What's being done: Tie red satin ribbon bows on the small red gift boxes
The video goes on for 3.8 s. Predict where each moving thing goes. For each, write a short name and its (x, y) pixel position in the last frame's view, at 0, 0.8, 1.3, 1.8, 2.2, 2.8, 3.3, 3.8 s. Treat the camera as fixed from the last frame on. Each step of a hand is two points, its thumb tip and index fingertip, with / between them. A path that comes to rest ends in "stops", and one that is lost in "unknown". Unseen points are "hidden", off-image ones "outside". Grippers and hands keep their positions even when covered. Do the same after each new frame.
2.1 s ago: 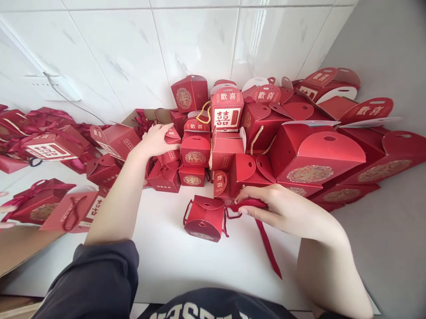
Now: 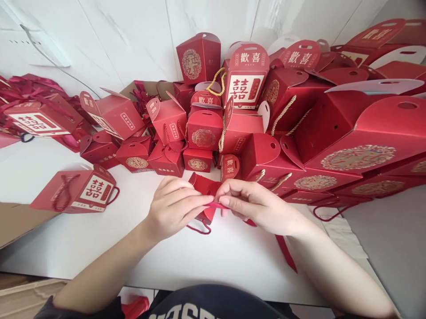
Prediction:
small red gift box with cord handles: (205, 197) (205, 202) (204, 202) (202, 207) (201, 204) stops
red satin ribbon: (245, 217) (247, 223) (229, 219) (218, 205) (219, 202) (207, 196) (196, 188) (186, 184)
left hand: (206, 202)/(214, 201) (198, 193)/(207, 191) (202, 193)/(207, 197) (197, 185)/(201, 191) (195, 193)/(197, 179) (193, 189)/(195, 181) (195, 181)/(195, 184) (139, 176)/(134, 179)
right hand: (220, 198)/(222, 208) (223, 197)/(230, 215) (218, 194)/(235, 209) (217, 191)/(212, 198) (223, 185)/(213, 192) (208, 192)/(202, 201) (206, 197)/(199, 203) (216, 204)/(204, 199)

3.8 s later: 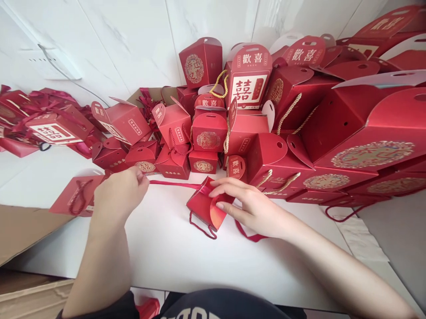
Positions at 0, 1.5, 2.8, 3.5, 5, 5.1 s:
small red gift box with cord handles: (209, 205) (224, 209) (244, 215) stops
red satin ribbon: (193, 186) (231, 203) (236, 201) (260, 156) (259, 179) (259, 179)
left hand: (148, 179)/(143, 182) (215, 206)/(205, 203) (173, 195)/(161, 198) (260, 130)/(265, 135) (273, 161)/(271, 166) (272, 162)/(271, 167)
right hand: (224, 205)/(211, 200) (244, 226)/(253, 221) (318, 191)/(322, 188) (291, 146)/(313, 121) (274, 154)/(282, 161) (273, 155)/(282, 160)

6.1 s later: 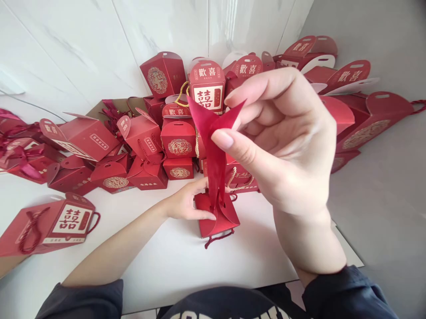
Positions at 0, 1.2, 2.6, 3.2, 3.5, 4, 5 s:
small red gift box with cord handles: (217, 215) (222, 217) (224, 219) (225, 221) (226, 221) (225, 221) (228, 214)
red satin ribbon: (215, 159) (235, 166) (241, 172) (227, 173) (224, 190) (221, 185) (215, 205)
left hand: (216, 221)/(225, 192) (222, 214)/(224, 212) (223, 212)/(229, 213) (226, 220)/(227, 217) (227, 218)/(226, 218) (228, 218)/(225, 218) (230, 212)/(217, 219)
right hand: (212, 152)/(231, 108) (244, 143)/(276, 121) unknown

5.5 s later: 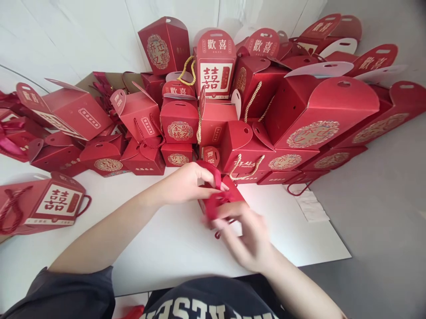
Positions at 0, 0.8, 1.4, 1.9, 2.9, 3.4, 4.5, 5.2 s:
red satin ribbon: (214, 197) (240, 147) (237, 160) (235, 162) (274, 155) (270, 159) (252, 167) (264, 158)
left hand: (227, 197)/(228, 196) (230, 140)/(226, 142) (233, 130)/(230, 145) (218, 119)/(227, 142) (228, 211)/(230, 183) (227, 213)/(227, 206) (221, 219)/(224, 201) (230, 209)/(230, 206)
right hand: (219, 221)/(215, 219) (243, 123)/(234, 111) (229, 141)/(233, 152) (228, 142)/(240, 150) (293, 131)/(309, 140) (278, 140)/(306, 144) (252, 158)/(264, 159) (277, 131)/(289, 139)

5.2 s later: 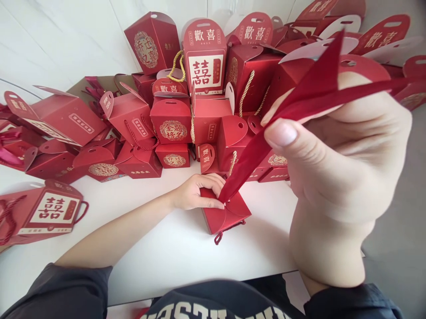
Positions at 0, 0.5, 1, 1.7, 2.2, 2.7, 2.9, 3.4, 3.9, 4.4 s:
red satin ribbon: (252, 156) (257, 155) (204, 172) (220, 175) (215, 213) (218, 195) (204, 205) (208, 204) stops
right hand: (265, 123)/(277, 132) (278, 120)/(300, 132) (221, 170)/(217, 169) (235, 183)/(230, 174) (222, 225)/(212, 215) (174, 238)/(175, 241) (210, 202)/(219, 207) (228, 182)/(226, 184) (222, 187)/(226, 182) (230, 200)/(230, 199)

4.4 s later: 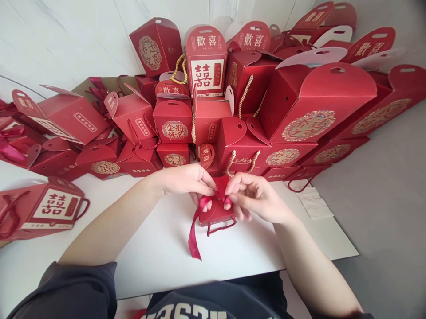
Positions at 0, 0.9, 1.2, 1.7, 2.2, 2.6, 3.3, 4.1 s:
red satin ribbon: (209, 200) (217, 196) (221, 204) (222, 202) (212, 203) (208, 205) (210, 207) (219, 203)
left hand: (217, 197)/(221, 203) (216, 195)/(219, 198) (219, 197)/(221, 195) (216, 196)/(213, 196) (207, 190)/(209, 193) (207, 192)/(207, 197) (212, 200)/(213, 199) (211, 200)/(215, 202)
right hand: (229, 197)/(229, 196) (233, 222)/(229, 223) (241, 260)/(234, 262) (235, 196)/(226, 193) (220, 189)/(215, 190) (227, 188)/(221, 185) (225, 197)/(218, 192) (236, 200)/(231, 196)

